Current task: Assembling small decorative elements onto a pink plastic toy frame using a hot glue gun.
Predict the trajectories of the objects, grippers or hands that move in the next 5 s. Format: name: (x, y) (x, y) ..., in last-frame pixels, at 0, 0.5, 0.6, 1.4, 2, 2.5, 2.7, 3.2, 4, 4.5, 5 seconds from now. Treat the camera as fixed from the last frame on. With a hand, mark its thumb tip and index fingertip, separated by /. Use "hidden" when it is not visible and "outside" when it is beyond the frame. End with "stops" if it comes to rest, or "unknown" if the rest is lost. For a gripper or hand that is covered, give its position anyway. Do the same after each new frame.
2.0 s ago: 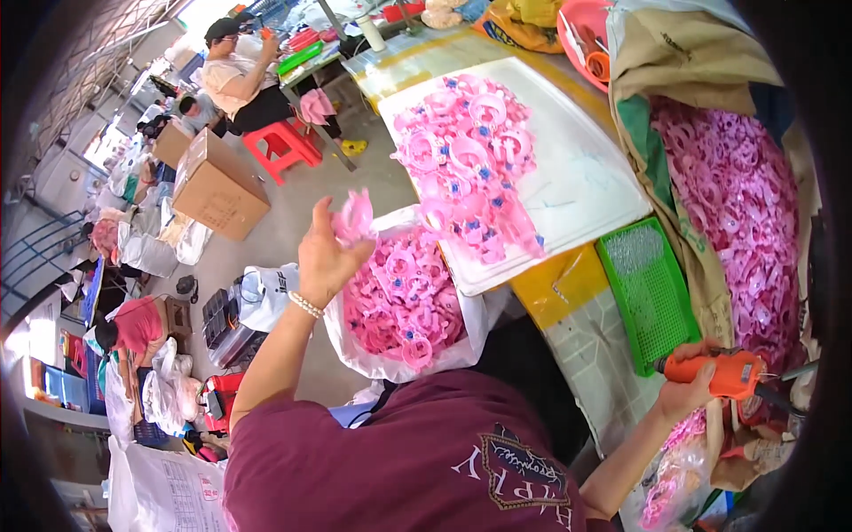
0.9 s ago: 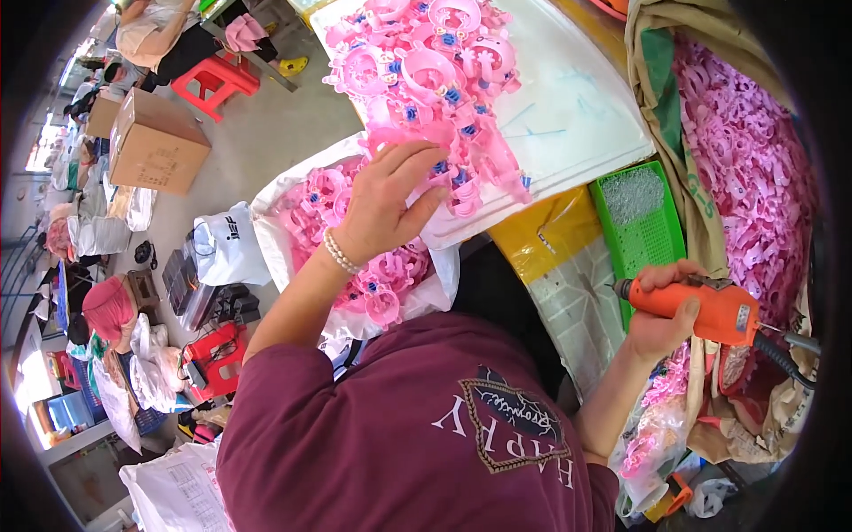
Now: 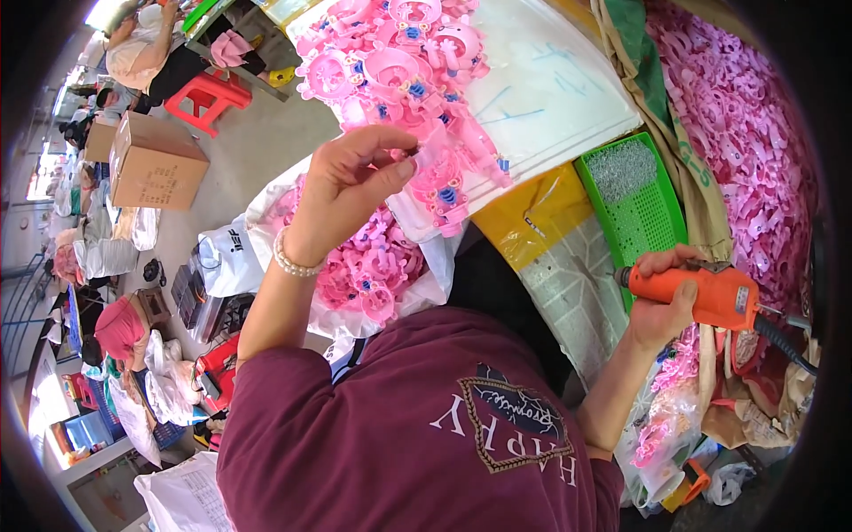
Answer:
orange electric screwdriver: (696, 293) (699, 296) (700, 297) (717, 314) (740, 318) (727, 276) (725, 275) (725, 277) (706, 354) (699, 348) (693, 353)
pink plastic toy frame: (433, 146) (453, 133) (493, 150) (646, 284) (596, 269) (600, 270) stops
left hand: (413, 167)/(417, 147) (443, 185)/(447, 154) (477, 208)/(488, 180) (622, 326)/(620, 225) (599, 288)/(603, 266) (605, 291)/(604, 266) (605, 290)/(603, 266) (605, 298)/(602, 267) stops
right hand: (692, 286)/(681, 245) (691, 286)/(684, 249) (689, 285)/(683, 248) (668, 278)/(690, 275) (738, 307)/(725, 269) (730, 270)/(708, 236) (727, 267)/(706, 236) (728, 270)/(706, 237) (715, 402)/(706, 299) (704, 366)/(675, 279) (694, 369)/(658, 301)

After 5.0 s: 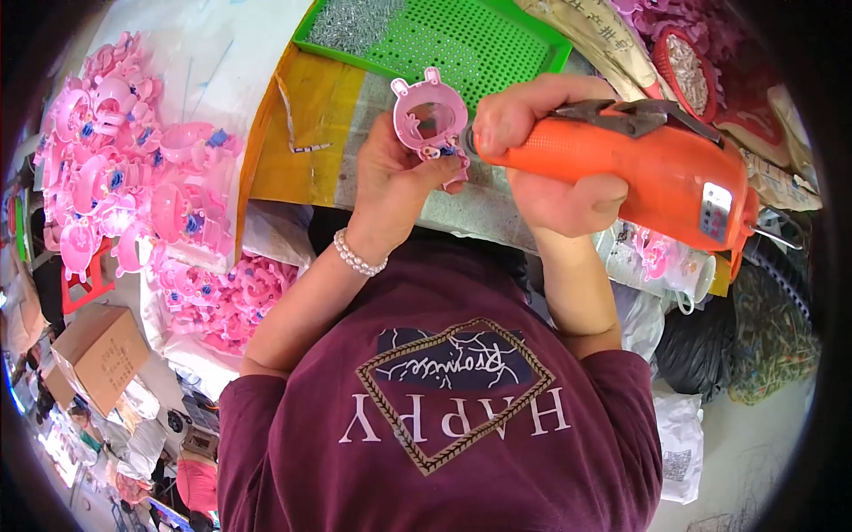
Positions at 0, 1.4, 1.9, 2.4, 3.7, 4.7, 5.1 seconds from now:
orange electric screwdriver: (622, 162) (607, 48) (658, 130) (607, 159) (573, 174) (660, 172) (651, 162)
pink plastic toy frame: (433, 125) (431, 125) (440, 124) (440, 125) (435, 122) (94, 344) hidden
left hand: (461, 157)/(435, 123) (461, 163)/(431, 115) (465, 161)/(438, 117) (460, 158)/(443, 110) (463, 160)/(438, 114) (120, 341)/(89, 350) (177, 273)/(146, 261)
right hand: (638, 208)/(509, 111) (598, 39)/(541, 10) (733, 212)/(617, 43) (680, 259)/(535, 63) (593, 237)/(478, 103) (727, 239)/(640, 88) (707, 213)/(616, 77)

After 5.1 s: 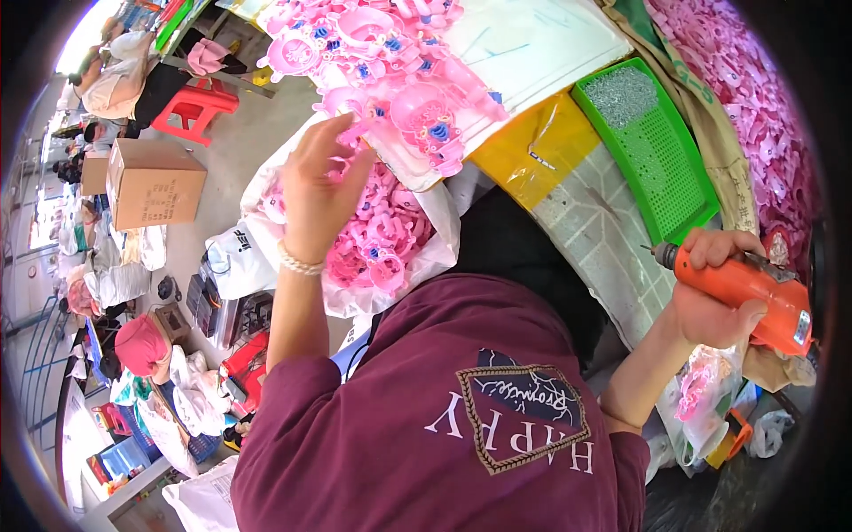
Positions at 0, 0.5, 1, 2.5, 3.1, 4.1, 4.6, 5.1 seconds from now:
orange electric screwdriver: (743, 290) (741, 283) (741, 243) (762, 217) (746, 213) (753, 271) (739, 260) (737, 264)
pink plastic toy frame: (423, 113) (421, 102) (639, 176) (613, 195) stops
left hand: (368, 154)/(351, 120) (409, 132)/(425, 115) (594, 217)/(630, 199) (619, 225)/(617, 194) (633, 226)/(623, 191) (629, 230)/(622, 189) stops
right hand: (762, 327)/(743, 235) (760, 312)/(736, 227) (704, 212)/(714, 193) (759, 203)/(741, 176) (748, 206)/(717, 168) (776, 344)/(757, 223) (757, 325)/(717, 215) (752, 334)/(717, 220)

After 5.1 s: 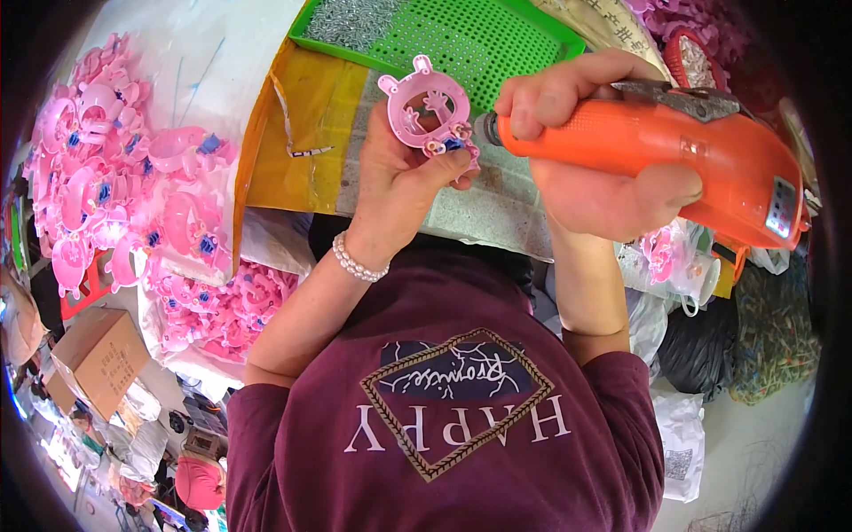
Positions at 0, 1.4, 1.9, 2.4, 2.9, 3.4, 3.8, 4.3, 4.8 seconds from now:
orange electric screwdriver: (652, 150) (627, 66) (622, 63) (682, 122) (642, 195) (624, 192) (610, 191) (688, 234) (663, 185)
pink plastic toy frame: (431, 118) (422, 129) (428, 131) (435, 133) (438, 130) (440, 127) (447, 116) (301, 248) hidden
left hand: (469, 153)/(432, 106) (454, 161)/(427, 116) (459, 162)/(427, 114) (463, 164)/(432, 119) (463, 164)/(435, 118) (460, 164)/(436, 118) (474, 162)/(441, 121) (343, 270)/(280, 222) (196, 299)/(166, 290)
right hand: (715, 259)/(584, 87) (626, 67)/(544, 14) (618, 63)/(544, 10) (738, 187)/(639, 38) (700, 322)/(587, 114) (668, 292)/(544, 113) (661, 268)/(556, 117) (746, 332)/(704, 146) (716, 243)/(621, 86)

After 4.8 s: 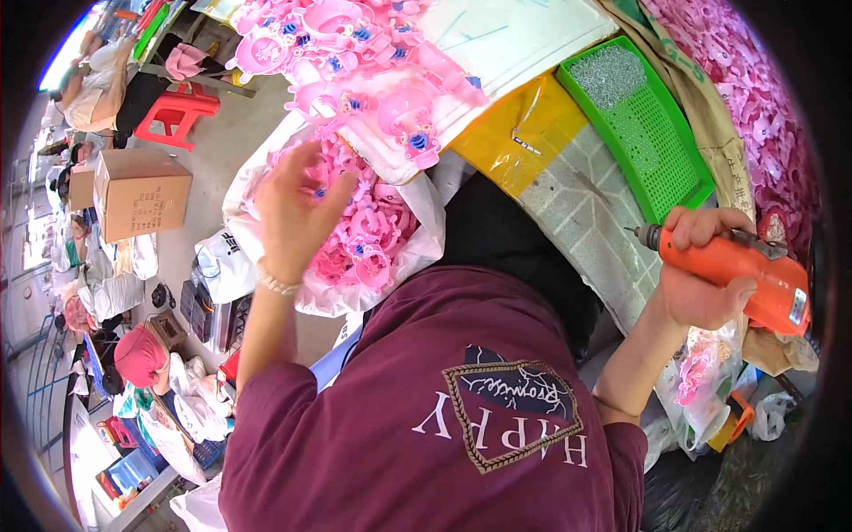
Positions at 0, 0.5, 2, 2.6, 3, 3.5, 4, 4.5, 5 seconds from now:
orange electric screwdriver: (735, 273) (753, 261) (740, 202) (736, 205) (743, 215) (740, 230) stops
pink plastic toy frame: (406, 120) (398, 121) (588, 161) (602, 171) stops
left hand: (353, 176)/(323, 151) (406, 125)/(367, 105) (600, 185)/(598, 153) (611, 205)/(607, 165) (610, 208)/(607, 168) stops
right hand: (755, 315)/(731, 210) (758, 267)/(735, 198) (729, 188)/(696, 147) (731, 197)/(696, 152) (756, 218)/(708, 160) (762, 311)/(751, 183) (752, 292)/(731, 185) (753, 298)/(734, 189) (754, 291)/(734, 186)

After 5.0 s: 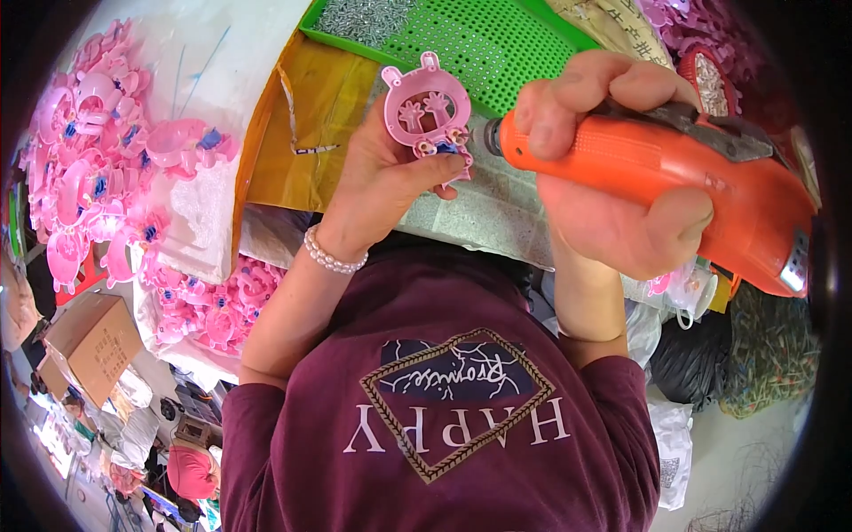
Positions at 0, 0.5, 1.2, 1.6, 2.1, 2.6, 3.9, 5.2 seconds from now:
orange electric screwdriver: (666, 173) (662, 173) (658, 178) (661, 181) (656, 175) (650, 179) (655, 83) (639, 202)
left hand: (465, 158)/(443, 99) (461, 159)/(449, 108) (460, 159)/(453, 112) (462, 162)/(453, 112) (460, 161)/(452, 111) (462, 159)/(448, 105) (463, 166)/(448, 106) (467, 160)/(454, 114)
right hand: (715, 278)/(643, 91) (722, 298)/(664, 98) (718, 303)/(658, 101) (734, 300)/(685, 98) (719, 283)/(656, 93) (692, 268)/(624, 102) (647, 60)/(592, 16) (718, 361)/(653, 101)

